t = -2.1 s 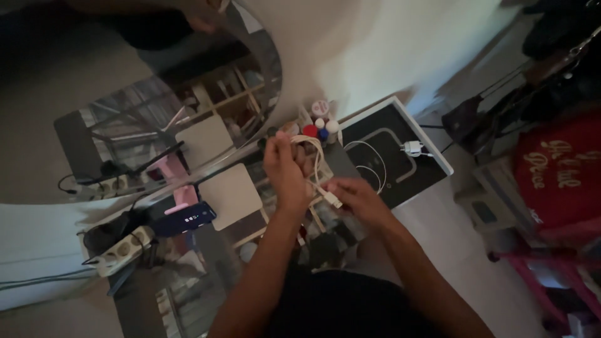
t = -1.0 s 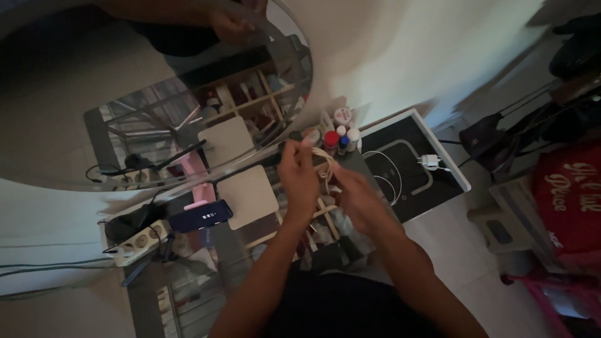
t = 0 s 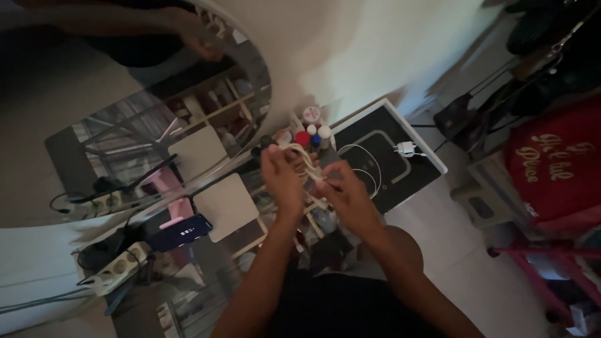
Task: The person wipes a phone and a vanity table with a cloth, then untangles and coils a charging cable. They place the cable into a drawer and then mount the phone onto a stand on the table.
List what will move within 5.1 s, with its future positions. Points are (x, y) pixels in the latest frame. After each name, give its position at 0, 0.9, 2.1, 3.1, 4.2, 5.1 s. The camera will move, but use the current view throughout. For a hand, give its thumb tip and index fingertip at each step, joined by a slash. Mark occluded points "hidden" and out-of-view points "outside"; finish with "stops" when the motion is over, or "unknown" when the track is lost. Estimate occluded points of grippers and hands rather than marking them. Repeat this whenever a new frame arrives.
cream charging cable: (302, 164) (325, 172) (323, 164) (324, 165) (391, 132) (383, 111)
white charger with wrapped cord: (406, 148) (406, 148) (406, 148) (406, 148) (406, 148) (409, 129)
left hand: (272, 146)/(287, 152) (303, 156)/(311, 162) (309, 142)/(311, 146) (307, 146)/(311, 152) (385, 177)/(386, 184) (420, 125)/(412, 121)
right hand: (321, 185)/(326, 176) (339, 176)/(340, 169) (326, 171)/(321, 155) (331, 163)/(334, 151) (399, 135)/(397, 133) (398, 139)/(400, 129)

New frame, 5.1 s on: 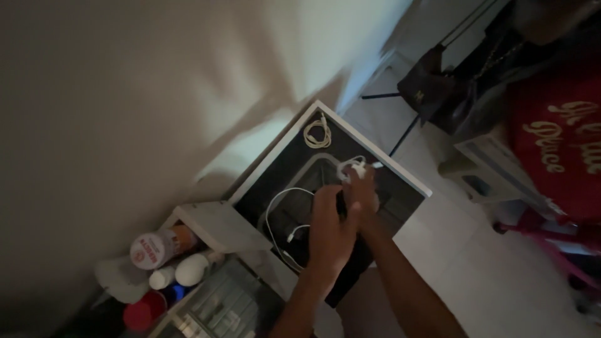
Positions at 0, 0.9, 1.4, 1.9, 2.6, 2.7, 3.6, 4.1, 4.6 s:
white charger with wrapped cord: (355, 170) (328, 153) (333, 156) (337, 159) (345, 161) stops
thin white charging cable: (286, 223) (286, 223) (286, 223) (286, 223) (278, 230) (276, 233) outside outside outside
left hand: (355, 205)/(342, 191) (336, 238)/(329, 227) (339, 243)/(330, 232) (340, 242)/(332, 232) (301, 222)/(292, 209) (297, 226)/(284, 211) outside unknown
right hand: (343, 187)/(343, 167) (317, 167)/(319, 146) (317, 145)/(317, 117) (330, 165)/(340, 143) (296, 214)/(305, 207) (296, 214)/(303, 211) outside unknown

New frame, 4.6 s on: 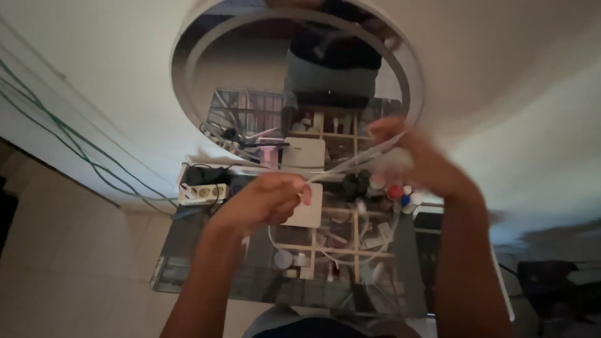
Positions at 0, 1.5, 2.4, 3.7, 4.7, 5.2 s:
thin white charging cable: (329, 173) (294, 151) (288, 196) (271, 200) (274, 176) (289, 188)
left hand: (302, 181)/(306, 202) (262, 160)/(265, 180) (281, 174)/(288, 211) (261, 170)/(272, 175) (281, 179)/(286, 187) (270, 169)/(269, 195)
right hand: (379, 183)/(375, 144) (317, 140)/(318, 151) (296, 182)/(310, 195) (269, 215)/(270, 217) (279, 220)/(282, 219) (297, 177)/(293, 175)

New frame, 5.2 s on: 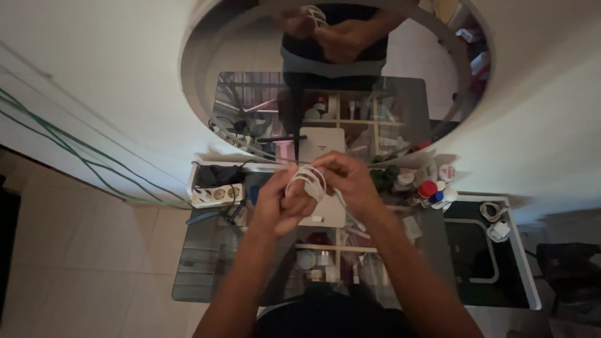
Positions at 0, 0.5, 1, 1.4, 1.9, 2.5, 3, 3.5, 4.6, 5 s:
thin white charging cable: (308, 183) (305, 174) (314, 176) (319, 167) (306, 153) (307, 164) (306, 171) (302, 170) (308, 165) (376, 203)
left hand: (288, 164)/(287, 194) (278, 153)/(299, 176) (296, 150)/(308, 156) (310, 147)/(315, 155) (294, 144)/(293, 145) (285, 143)/(295, 150) (295, 150)/(300, 162) (293, 161)/(293, 163) (284, 148)/(295, 154) (372, 177)/(377, 185)
right hand: (316, 171)/(312, 168) (309, 178)/(305, 173) (322, 176)/(320, 160) (325, 168)/(327, 153) (328, 153)/(324, 161) (315, 164)/(304, 167) (315, 180)/(304, 172) (315, 181)/(310, 170) (346, 179)/(331, 181) (400, 171)/(378, 159)

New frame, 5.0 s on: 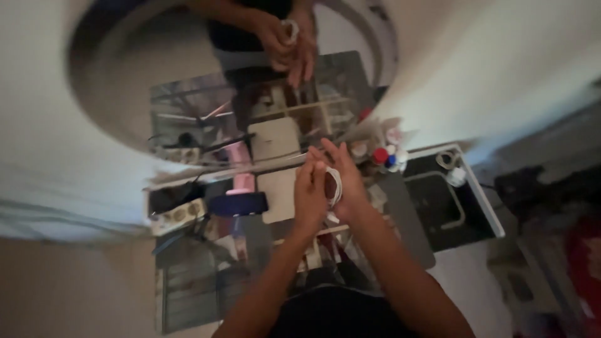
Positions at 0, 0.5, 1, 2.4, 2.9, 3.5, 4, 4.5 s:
thin white charging cable: (333, 186) (365, 186) (429, 204) (424, 165) stops
left hand: (317, 163)/(326, 170) (367, 157)/(369, 160) (446, 189)/(436, 176) (414, 228)/(409, 221) (438, 209)/(437, 199) (439, 242)/(430, 231) (505, 224)/(493, 205) outside/(593, 235)
right hand: (344, 150)/(323, 143) (388, 172)/(363, 173) (452, 197)/(434, 193) (450, 181)/(456, 177) (443, 245)/(432, 249) (453, 254)/(441, 249) (579, 302)/(558, 288) outside

